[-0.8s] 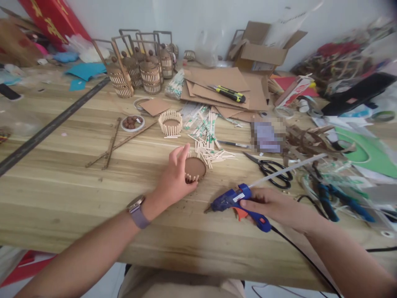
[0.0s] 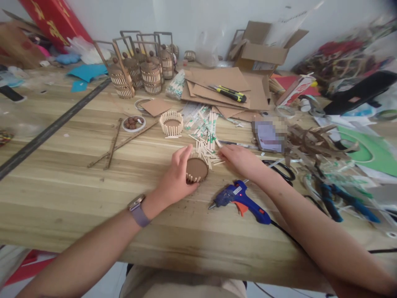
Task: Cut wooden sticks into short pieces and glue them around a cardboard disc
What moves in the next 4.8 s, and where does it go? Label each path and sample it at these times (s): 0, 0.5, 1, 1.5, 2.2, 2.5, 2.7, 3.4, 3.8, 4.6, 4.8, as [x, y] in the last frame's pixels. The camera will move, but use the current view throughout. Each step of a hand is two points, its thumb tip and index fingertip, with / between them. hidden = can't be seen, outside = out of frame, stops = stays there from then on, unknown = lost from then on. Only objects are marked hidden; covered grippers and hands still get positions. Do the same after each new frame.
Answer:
blue hot glue gun: [236, 195] [236, 195] [236, 195] [236, 195] [236, 195] [236, 195] [263, 178] [243, 188] [239, 190] stops
short wooden stick: [218, 148] [207, 176] [203, 178] [201, 178] [201, 178] hidden hidden hidden hidden hidden hidden
right hand: [224, 156]/[219, 158] [210, 176]/[210, 176] [205, 180]/[204, 182] [204, 179]/[204, 182] [244, 194]/[252, 198] [249, 208]/[247, 207] [262, 198]/[266, 192] [231, 196]/[231, 198] [229, 197]/[226, 194] [226, 197]/[224, 194] [226, 197]/[225, 198]

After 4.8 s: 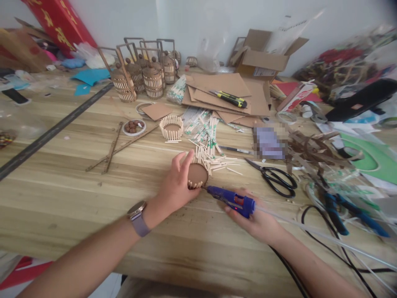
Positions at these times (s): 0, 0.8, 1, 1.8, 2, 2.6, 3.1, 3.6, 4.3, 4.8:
blue hot glue gun: [236, 201] [234, 211] [233, 214] [233, 214] [233, 214] [233, 214] [233, 214] [233, 214] [258, 204] [239, 192]
short wooden stick: hidden hidden [216, 169] [206, 182] [205, 183] [203, 184] [202, 184] hidden hidden hidden
left hand: [196, 185]/[193, 149] [195, 186]/[192, 149] [196, 185]/[192, 149] [198, 186]/[193, 149] [198, 186]/[193, 149] [198, 186]/[193, 149] [200, 184]/[194, 150] [197, 182]/[197, 151] [195, 189]/[185, 146] [194, 187]/[185, 147]
right hand: [225, 205]/[224, 205] [237, 202]/[250, 215] [223, 170]/[219, 171] [208, 181]/[205, 182] [207, 182]/[203, 184] [206, 183]/[202, 184] [206, 183]/[202, 185] [242, 207]/[251, 213] [250, 219]/[249, 214] [227, 200]/[226, 202]

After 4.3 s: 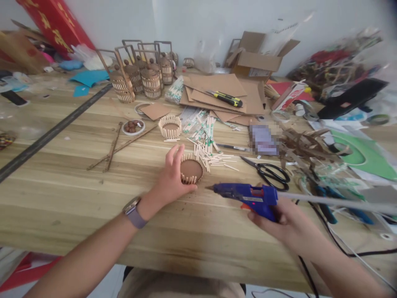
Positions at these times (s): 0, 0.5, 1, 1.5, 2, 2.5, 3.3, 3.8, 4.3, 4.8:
blue hot glue gun: [253, 196] [236, 186] [231, 192] [230, 192] [230, 193] [238, 188] [222, 207] stops
short wooden stick: hidden hidden hidden hidden hidden hidden [226, 165] [202, 178] [198, 179] [198, 179]
right hand: [246, 210]/[245, 206] [224, 194]/[224, 196] [221, 197]/[216, 195] [220, 196]/[218, 195] [220, 197]/[217, 195] [225, 191]/[224, 190] [231, 168]/[229, 166] [204, 178]/[202, 180] [201, 179]/[199, 182] [199, 179]/[199, 182]

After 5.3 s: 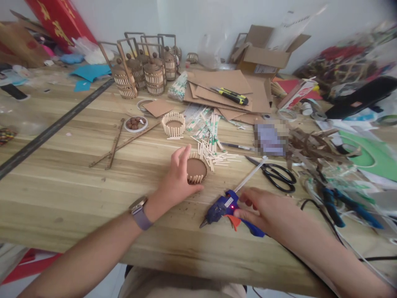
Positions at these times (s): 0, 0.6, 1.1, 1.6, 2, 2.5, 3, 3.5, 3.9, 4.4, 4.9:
blue hot glue gun: [227, 207] [262, 183] [241, 187] [236, 191] [235, 192] [236, 191] [247, 185] [236, 194] stops
short wooden stick: hidden hidden hidden hidden hidden hidden hidden hidden [220, 163] [213, 171] [204, 178]
right hand: [236, 206]/[241, 206] [247, 197]/[250, 196] [229, 195]/[225, 193] [227, 197]/[222, 194] [226, 198]/[224, 195] [226, 197]/[224, 194] [235, 192]/[232, 200] [238, 175]/[244, 183] [227, 165]/[223, 167] [216, 173]/[212, 170] [209, 179]/[206, 180]

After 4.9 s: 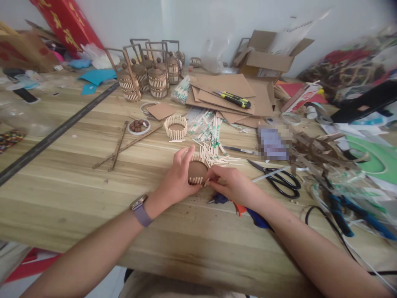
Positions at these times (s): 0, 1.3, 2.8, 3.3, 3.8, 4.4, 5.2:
blue hot glue gun: [234, 204] [234, 204] [244, 190] [242, 193] [240, 193] stops
right hand: [210, 183]/[207, 184] [221, 183]/[218, 174] [232, 198]/[231, 196] [231, 200]/[230, 196] [229, 200]/[229, 194] stops

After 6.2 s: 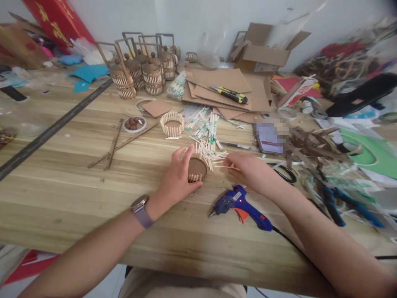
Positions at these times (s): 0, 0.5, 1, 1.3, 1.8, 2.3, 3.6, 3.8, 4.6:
blue hot glue gun: [236, 201] [236, 201] [236, 201] [236, 201] [236, 201] [236, 201] [248, 180] [242, 188] [237, 191]
short wooden stick: [223, 166] [215, 167] [204, 178] [203, 178] [203, 178] [203, 179] hidden hidden hidden
right hand: [231, 170]/[227, 171] [217, 170]/[215, 172] [206, 179]/[205, 180] [205, 178]/[204, 180] [205, 176]/[204, 180] [218, 179]/[217, 178] [232, 190]/[237, 193] [229, 196]/[234, 200] [227, 198]/[226, 197]

